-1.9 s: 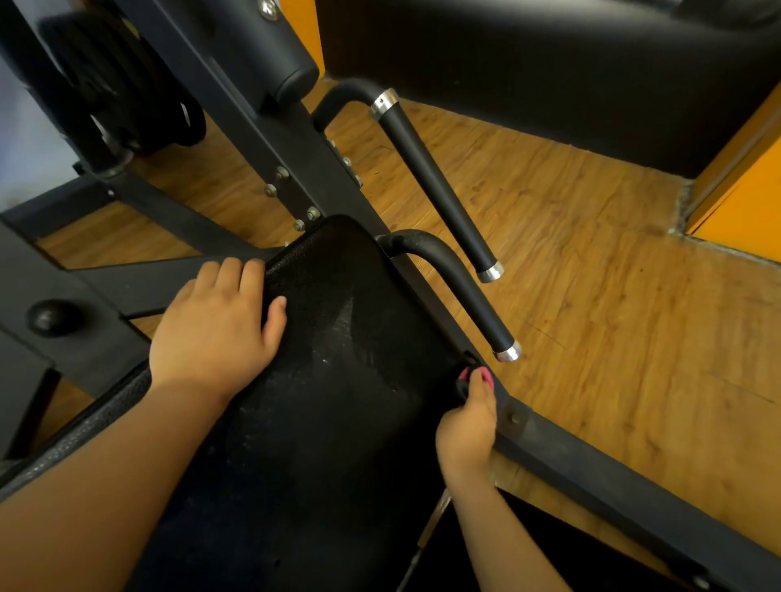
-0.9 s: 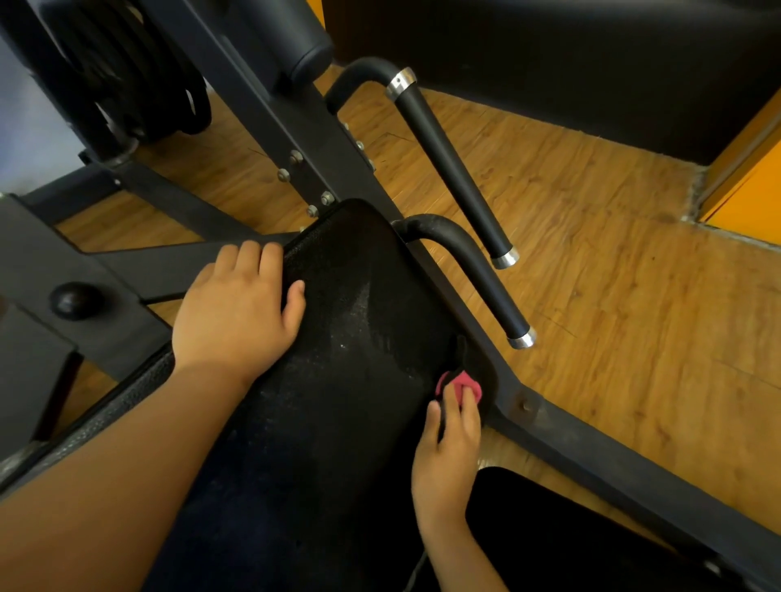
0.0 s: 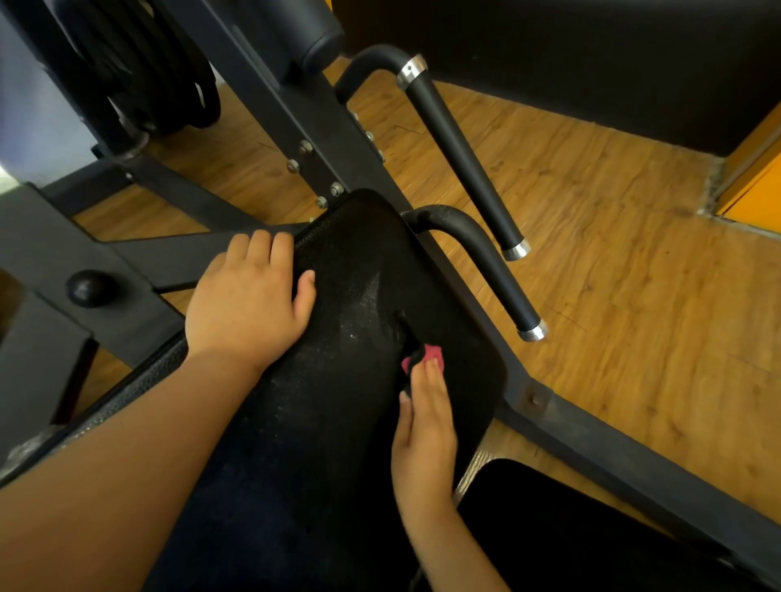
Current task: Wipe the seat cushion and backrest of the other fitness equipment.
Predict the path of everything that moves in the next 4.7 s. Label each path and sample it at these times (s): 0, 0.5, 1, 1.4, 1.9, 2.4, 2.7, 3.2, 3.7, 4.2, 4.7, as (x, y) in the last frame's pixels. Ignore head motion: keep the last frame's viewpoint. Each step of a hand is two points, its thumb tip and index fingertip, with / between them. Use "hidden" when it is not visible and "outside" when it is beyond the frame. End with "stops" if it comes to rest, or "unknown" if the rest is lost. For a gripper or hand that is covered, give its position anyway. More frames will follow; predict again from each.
pink and black cleaning cloth: (423, 360) (419, 315) (419, 300) (400, 296) (388, 279) (345, 308) (381, 295) (378, 330) (357, 378) (356, 377) (276, 369)
left hand: (308, 270)/(276, 258) (306, 269)/(276, 256) (307, 271)/(279, 258) (307, 270)/(279, 257) (306, 272)/(279, 256) (306, 272)/(279, 256) (307, 270)/(277, 256) (307, 269)/(280, 255) (306, 270)/(280, 251) (192, 378)/(179, 320) (180, 393)/(161, 336)
right hand: (402, 397)/(422, 357) (406, 347)/(425, 306) (402, 326)/(419, 290) (393, 318)/(402, 286) (383, 300)/(385, 269) (344, 340)/(339, 301) (376, 320)/(380, 286) (370, 361)/(377, 322) (352, 411)/(354, 366) (352, 407)/(353, 368) (272, 408)/(268, 361)

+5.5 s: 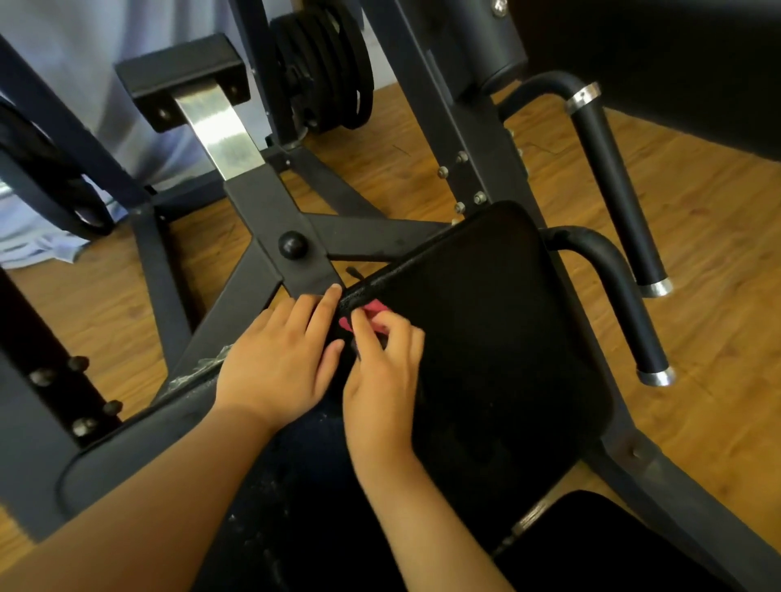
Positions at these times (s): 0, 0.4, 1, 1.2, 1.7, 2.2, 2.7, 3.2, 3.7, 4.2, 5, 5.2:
pink and black cleaning cloth: (365, 316) (356, 299) (434, 343) (411, 372) (429, 417) (488, 430) (548, 445) (546, 464) (542, 472) (532, 479) (481, 410) (428, 457)
right hand: (360, 352)/(359, 310) (349, 345)/(346, 294) (428, 375)/(432, 333) (402, 407)/(405, 366) (422, 454)/(429, 408) (476, 461)/(493, 420) (528, 462)/(557, 443) (529, 445)/(558, 455) (527, 440)/(559, 462) (510, 465)/(541, 474) (450, 443)/(474, 406) (402, 495)/(422, 449)

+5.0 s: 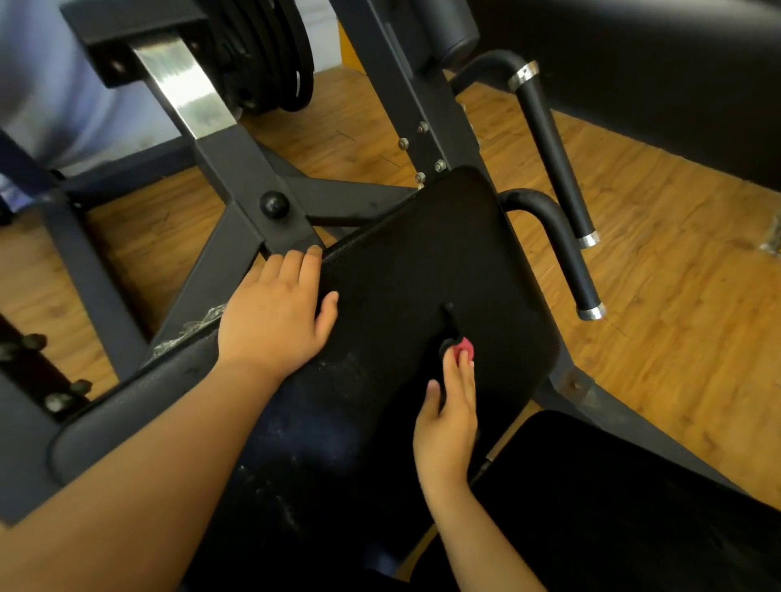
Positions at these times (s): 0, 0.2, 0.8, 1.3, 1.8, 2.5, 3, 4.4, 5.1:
pink and black cleaning cloth: (459, 350) (419, 394) (386, 339) (345, 356) (372, 407) (274, 277) hidden (28, 440) (100, 488)
left hand: (329, 291)/(303, 258) (329, 292)/(305, 256) (328, 294)/(306, 254) (326, 291)/(313, 244) (263, 311)/(280, 270) (232, 296)/(246, 290) (218, 296)/(225, 279) (85, 519)/(25, 451) (114, 556)/(37, 520)
right hand: (434, 383)/(452, 348) (397, 432)/(413, 386) (375, 383)/(380, 329) (348, 421)/(338, 349) (343, 426)/(372, 387) (268, 319)/(276, 260) (259, 315)/(229, 281) (70, 430)/(28, 439) (181, 497)/(87, 496)

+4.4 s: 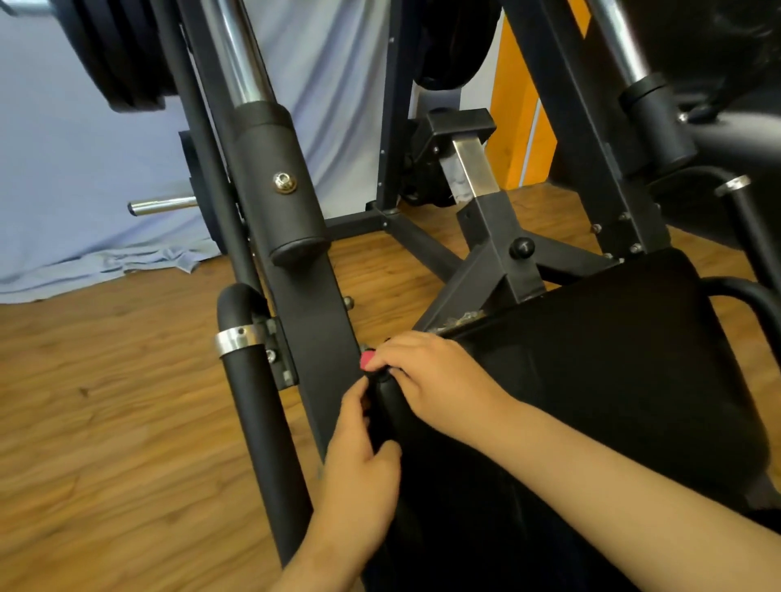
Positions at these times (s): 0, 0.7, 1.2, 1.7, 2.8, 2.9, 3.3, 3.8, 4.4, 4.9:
pink and black cleaning cloth: (370, 361) (393, 419) (478, 487) (483, 497) (434, 386) (458, 367) (484, 375) (540, 342) (515, 403) (489, 451)
left hand: (391, 435)/(381, 364) (409, 473)/(388, 413) (411, 475)/(393, 429) (419, 474)/(412, 446) (418, 475)/(419, 459) (418, 472)/(421, 456) (418, 472)/(420, 460) stops
right hand: (397, 362)/(368, 361) (443, 450)/(392, 418) (448, 524)/(413, 494) (449, 534)/(419, 503) (450, 411)/(433, 374) (483, 388)/(461, 353) (501, 397)/(485, 360) (551, 371)/(542, 331) (528, 437)/(515, 394) (509, 484)/(495, 435)

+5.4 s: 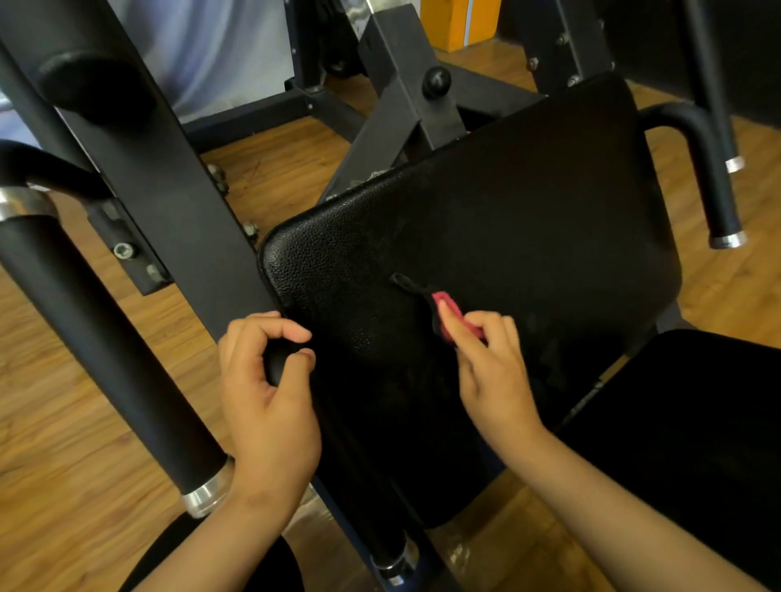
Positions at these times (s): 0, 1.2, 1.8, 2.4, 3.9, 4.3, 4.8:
pink and black cleaning cloth: (448, 316) (535, 302) (520, 351) (555, 354) (567, 380) (537, 405) (533, 408)
right hand: (466, 346)/(447, 300) (507, 328)/(526, 284) (502, 371)/(518, 324) (548, 369)/(564, 332) (550, 390)/(560, 355) (519, 406)/(534, 380) (532, 412)/(540, 391)

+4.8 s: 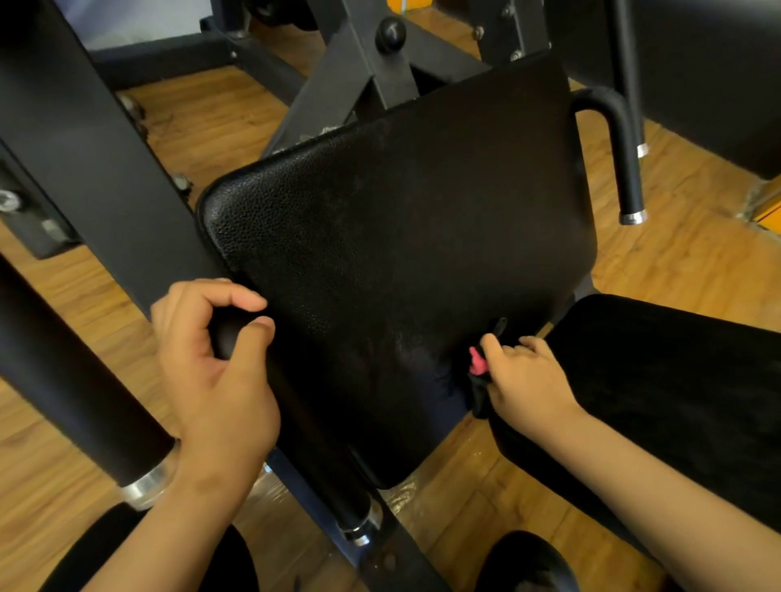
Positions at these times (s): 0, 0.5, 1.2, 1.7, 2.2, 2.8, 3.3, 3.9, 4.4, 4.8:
pink and black cleaning cloth: (480, 369) (464, 382) (398, 379) (417, 343) (418, 318) (448, 306) (437, 301) (408, 343) (339, 359) (386, 470)
right hand: (479, 372)/(486, 353) (473, 401)/(475, 369) (400, 416)/(403, 368) (413, 364)/(416, 318) (414, 337)/(415, 297) (432, 310)/(455, 283) (409, 306)/(442, 272) (386, 344)/(397, 324) (343, 372)/(341, 343) (368, 481)/(366, 464)

